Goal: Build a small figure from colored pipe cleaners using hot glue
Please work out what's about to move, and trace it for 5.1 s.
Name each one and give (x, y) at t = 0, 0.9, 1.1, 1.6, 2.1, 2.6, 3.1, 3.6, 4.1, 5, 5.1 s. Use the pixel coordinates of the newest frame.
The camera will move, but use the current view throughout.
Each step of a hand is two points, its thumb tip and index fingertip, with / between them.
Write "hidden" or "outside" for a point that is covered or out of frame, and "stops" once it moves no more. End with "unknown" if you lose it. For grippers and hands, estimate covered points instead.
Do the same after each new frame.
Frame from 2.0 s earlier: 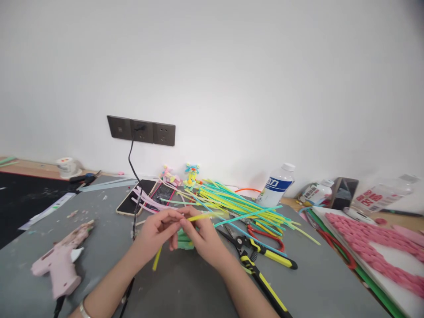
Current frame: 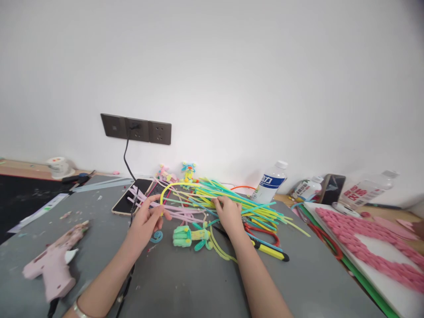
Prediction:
curved yellow pipe cleaner: (180, 184) (180, 196) stops
long yellow pipe cleaner: (229, 203) (232, 197) (209, 202) (201, 197) (208, 175) (199, 182) (213, 184) (215, 196) (221, 199) (224, 217) (225, 217)
left hand: (166, 204)/(164, 198) (164, 202)/(166, 197) (167, 204)/(172, 204) (183, 224)/(181, 223) (178, 217)/(178, 231) (190, 242)/(186, 248) (187, 232)/(178, 241) (182, 222)/(174, 233) (181, 217)/(175, 224) (177, 213)/(173, 223) (177, 213)/(172, 223)
right hand: (216, 199)/(212, 206) (231, 188)/(227, 190) (204, 200)/(198, 204) (195, 206)/(188, 210) (190, 208)/(189, 207) (188, 209)/(190, 226) (182, 215)/(183, 218) (184, 211)/(184, 213) (183, 213)/(183, 216) (181, 220)/(183, 225) (181, 220)/(182, 226)

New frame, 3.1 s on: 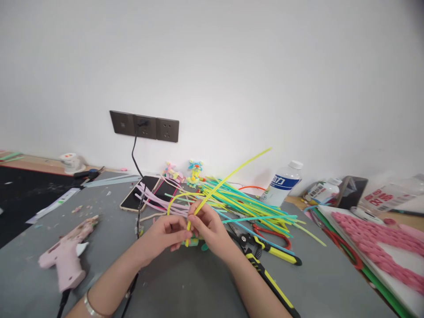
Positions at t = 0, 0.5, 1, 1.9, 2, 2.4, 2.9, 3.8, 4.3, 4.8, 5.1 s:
long yellow pipe cleaner: (222, 183) (223, 196) (231, 199) (234, 218) (234, 218) (243, 243) (245, 214) (209, 194) (204, 191) (202, 188) (208, 187)
left hand: (195, 232)/(185, 240) (190, 221)/(181, 232) (188, 216)/(182, 223) (184, 212)/(180, 222) (185, 211)/(179, 221) (182, 211)/(175, 223) (186, 215)/(182, 220) (195, 247)/(193, 251) (194, 243)/(193, 245) (194, 241)/(193, 244) (193, 237)/(190, 242)
right hand: (189, 214)/(190, 217) (191, 209)/(191, 211) (191, 212)/(190, 215) (189, 219)/(190, 224) (188, 219)/(190, 225) (182, 225)/(186, 228) (190, 216)/(189, 218) (188, 239)/(186, 242) (191, 226)/(190, 231) stops

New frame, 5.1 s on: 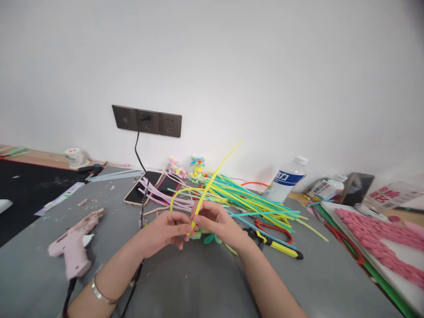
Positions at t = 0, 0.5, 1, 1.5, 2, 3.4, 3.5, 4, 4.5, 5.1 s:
long yellow pipe cleaner: (211, 181) (203, 183) (214, 178) (209, 183) (231, 217) (215, 203) (214, 206) (201, 248) (197, 261) (197, 258)
left hand: (196, 230)/(193, 234) (198, 236)/(189, 240) (197, 224)/(182, 230) (197, 225)/(189, 231) (192, 216)/(181, 223) (176, 196)/(171, 203) (172, 194)/(168, 199) (177, 197)/(172, 201) (184, 205)/(184, 202) (182, 205)/(181, 203)
right hand: (194, 217)/(194, 221) (190, 217)/(193, 225) (189, 214)/(191, 220) (190, 215)/(192, 222) (191, 213)/(193, 217) (233, 182)/(226, 206) (242, 180)/(233, 203) (197, 208)/(200, 225) (190, 213)/(194, 229) (192, 213)/(196, 229)

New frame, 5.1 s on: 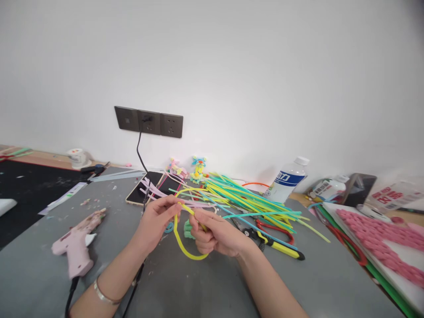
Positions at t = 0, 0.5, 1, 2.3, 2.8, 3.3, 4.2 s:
long yellow pipe cleaner: (199, 258) (195, 217) (183, 210) (203, 201) (205, 194) (206, 197) (213, 207)
black and yellow wire cutters: (260, 243) (260, 243) (260, 243) hidden (308, 255) (324, 283) (244, 264)
left hand: (184, 205)/(183, 203) (161, 189)/(164, 187) (157, 189)/(156, 188) (173, 197)/(171, 197) (176, 197)/(174, 198) (177, 199)/(176, 199) (182, 203)/(181, 205)
right hand: (194, 213)/(198, 229) (204, 204)/(204, 218) (192, 215)/(193, 220) unknown

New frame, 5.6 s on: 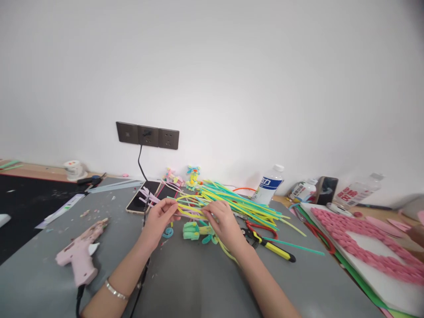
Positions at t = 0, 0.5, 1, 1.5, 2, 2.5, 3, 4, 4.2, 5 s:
long yellow pipe cleaner: (192, 213) (197, 224) (198, 212) (204, 207) (204, 209) (208, 211) (209, 211) (211, 212) (209, 210) (213, 214)
left hand: (181, 203)/(178, 206) (181, 200)/(177, 204) (177, 199)/(173, 200) (189, 208)/(182, 208) (192, 213)/(190, 222) (196, 220)/(195, 232) (197, 223)/(197, 229) (196, 215)/(193, 229) (196, 217)/(191, 232) (191, 219)/(193, 223)
right hand: (205, 211)/(200, 214) (200, 203)/(197, 212) (222, 201)/(219, 202) (199, 209)/(194, 212) (199, 213)/(196, 217) (198, 216)/(197, 221) (198, 216)/(197, 220) (194, 220)/(197, 219) (193, 223)/(193, 219) (195, 216)/(199, 222)

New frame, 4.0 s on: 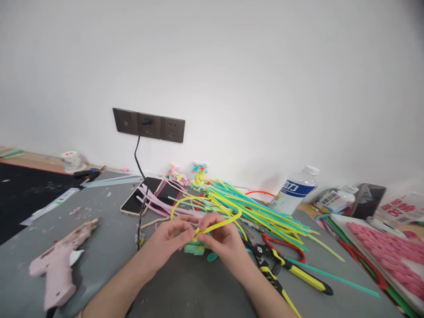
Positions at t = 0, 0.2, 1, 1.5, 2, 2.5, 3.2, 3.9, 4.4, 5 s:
long yellow pipe cleaner: (220, 224) (217, 222) (222, 227) (224, 228) (219, 223) (219, 223) (220, 222) (209, 221) (211, 225) (205, 225)
left hand: (199, 228)/(195, 245) (200, 230)/(193, 249) (193, 231)/(195, 237) (193, 231)/(198, 234) (193, 234)/(200, 231) (193, 235)/(198, 238) (196, 235)/(197, 238) (202, 247)/(196, 254) (207, 251)/(200, 257) (206, 252)/(189, 258)
right hand: (197, 234)/(201, 232) (195, 238)/(195, 232) (198, 229)/(203, 236) (200, 230)/(205, 237) (200, 229)/(204, 240) (200, 231)/(205, 240) (202, 224)/(204, 235) (198, 230)/(200, 239) (198, 240)/(202, 247) (193, 238)/(192, 239)

